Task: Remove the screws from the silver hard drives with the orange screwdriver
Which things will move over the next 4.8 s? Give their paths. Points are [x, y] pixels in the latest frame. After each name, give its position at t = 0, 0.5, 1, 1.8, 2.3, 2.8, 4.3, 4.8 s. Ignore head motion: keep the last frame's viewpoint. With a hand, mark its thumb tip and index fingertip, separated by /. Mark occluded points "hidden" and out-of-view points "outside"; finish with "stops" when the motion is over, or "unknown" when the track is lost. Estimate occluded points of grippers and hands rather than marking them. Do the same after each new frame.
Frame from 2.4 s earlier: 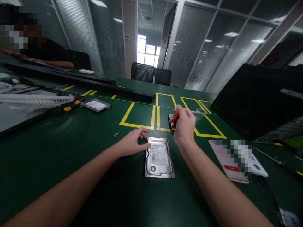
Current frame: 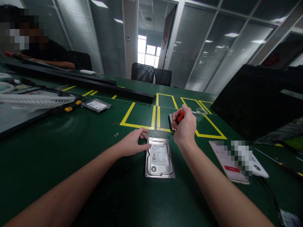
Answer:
orange and black screwdriver: [179, 118] [189, 139] [188, 141] stops
small silver screw: hidden [117, 131] [127, 138] [148, 153] stops
left hand: [153, 146]/[150, 134] [118, 129]/[116, 129] [119, 133]/[119, 134] [147, 153]/[148, 155] stops
right hand: [184, 102]/[178, 115] [182, 136]/[185, 143] [181, 138]/[183, 145] stops

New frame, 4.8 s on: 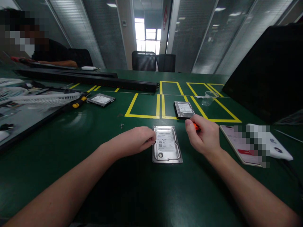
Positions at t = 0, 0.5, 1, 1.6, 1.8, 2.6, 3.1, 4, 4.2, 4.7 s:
orange and black screwdriver: [195, 126] [196, 126] [196, 126] [210, 115] [182, 110] [160, 120] [159, 120] [159, 115] [155, 119] [158, 120]
left hand: [154, 142]/[153, 144] [155, 143]/[153, 145] [152, 139]/[154, 141] [151, 145]/[157, 140] [152, 146]/[159, 137] [153, 147]/[156, 140] stops
right hand: [186, 122]/[191, 131] [186, 122]/[191, 131] [187, 121]/[192, 131] [232, 93]/[206, 113] [201, 78]/[182, 105] [166, 102]/[158, 118] [169, 100]/[154, 115] [158, 107]/[157, 112] [161, 105]/[153, 114] [155, 111]/[159, 115]

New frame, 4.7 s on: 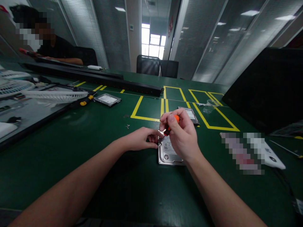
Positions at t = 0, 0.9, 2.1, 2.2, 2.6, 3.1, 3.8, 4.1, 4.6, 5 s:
right hand: [170, 115]/[171, 119] [170, 117]/[172, 120] [179, 113]/[167, 121] [172, 117]/[172, 121] [174, 116]/[168, 123] [172, 117]/[170, 120] [184, 111]/[168, 118] [179, 113]/[170, 118] [186, 111]/[168, 118] [183, 113]/[169, 119]

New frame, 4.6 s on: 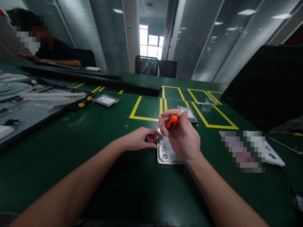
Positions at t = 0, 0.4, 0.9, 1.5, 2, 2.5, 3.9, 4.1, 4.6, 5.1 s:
orange and black screwdriver: [170, 123] [170, 124] [170, 124] [168, 125] [172, 121] [170, 121] [204, 128] [203, 129] [185, 143] [179, 143]
small silver screw: hidden hidden hidden hidden hidden hidden [126, 126] [127, 126] [160, 128] [171, 138]
left hand: [158, 148]/[160, 142] [158, 148]/[160, 142] [158, 148]/[160, 142] [158, 148]/[161, 141] [158, 149]/[159, 142] [158, 148]/[159, 143] [127, 125]/[126, 127] [127, 126]/[126, 128] [161, 128]/[159, 131] [173, 137]/[171, 139]
right hand: [183, 110]/[165, 117] [180, 111]/[166, 118] [181, 110]/[164, 118] [170, 116]/[170, 119] [167, 118]/[171, 119] [166, 118]/[168, 120] [196, 128]/[200, 126] [194, 129]/[198, 127] [177, 142]/[175, 140] [174, 142]/[171, 142]

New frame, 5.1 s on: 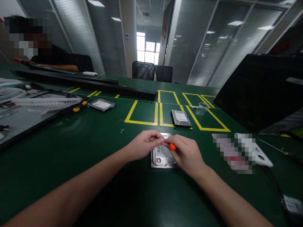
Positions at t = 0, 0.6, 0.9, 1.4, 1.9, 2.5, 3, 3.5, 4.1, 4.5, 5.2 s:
orange and black screwdriver: [172, 146] [184, 144] [181, 145] [181, 145] [181, 144] [181, 144] [203, 132] [195, 132] [193, 131] [182, 129] [187, 130]
small silver screw: [164, 141] [173, 144] [172, 149] stops
left hand: [165, 141]/[164, 143] [157, 135]/[160, 136] [147, 131]/[149, 131] [147, 132]/[149, 133] [147, 132]/[149, 133] [148, 133]/[149, 133] [149, 140]/[153, 136] [147, 143]/[155, 137] stops
right hand: [166, 146]/[164, 145] [177, 146]/[175, 146] [177, 149]/[174, 151] [175, 149]/[173, 150] [175, 148]/[173, 149] [174, 147]/[173, 149] [219, 122]/[199, 126] [209, 123]/[192, 129] [207, 120]/[190, 127] [188, 115]/[181, 125] [191, 122]/[190, 125]

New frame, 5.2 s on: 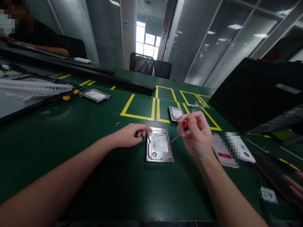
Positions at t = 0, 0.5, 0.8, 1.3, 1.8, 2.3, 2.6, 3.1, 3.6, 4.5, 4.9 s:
right hand: [191, 117]/[189, 121] [195, 117]/[189, 119] [190, 119]/[190, 120] [187, 121]/[190, 120] [193, 118]/[190, 118] [200, 115]/[188, 117] [189, 120]/[189, 120] [192, 119]/[190, 121] [197, 117]/[190, 119] [201, 115]/[186, 117] [202, 115]/[186, 119]

